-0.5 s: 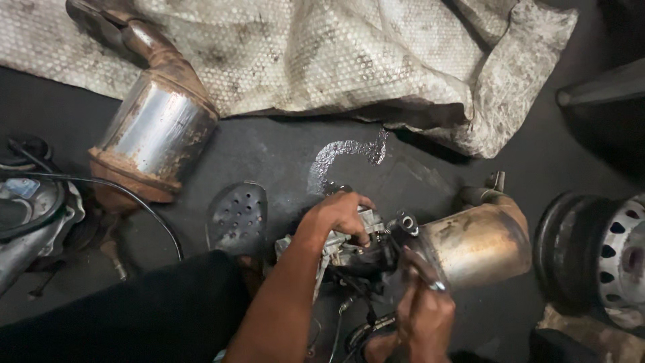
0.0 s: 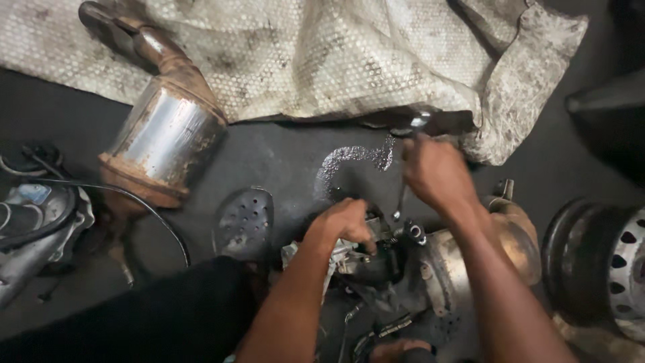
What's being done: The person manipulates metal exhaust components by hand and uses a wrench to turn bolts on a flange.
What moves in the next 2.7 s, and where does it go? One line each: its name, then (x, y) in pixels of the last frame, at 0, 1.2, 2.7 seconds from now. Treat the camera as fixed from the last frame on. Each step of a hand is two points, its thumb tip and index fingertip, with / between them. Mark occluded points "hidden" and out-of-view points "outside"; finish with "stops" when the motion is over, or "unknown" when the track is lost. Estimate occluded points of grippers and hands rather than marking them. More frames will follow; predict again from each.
silver metal wrench: (407, 167) (438, 281) (389, 183)
right hand: (408, 166)/(415, 158) (439, 290)/(438, 270) (390, 179)/(397, 187)

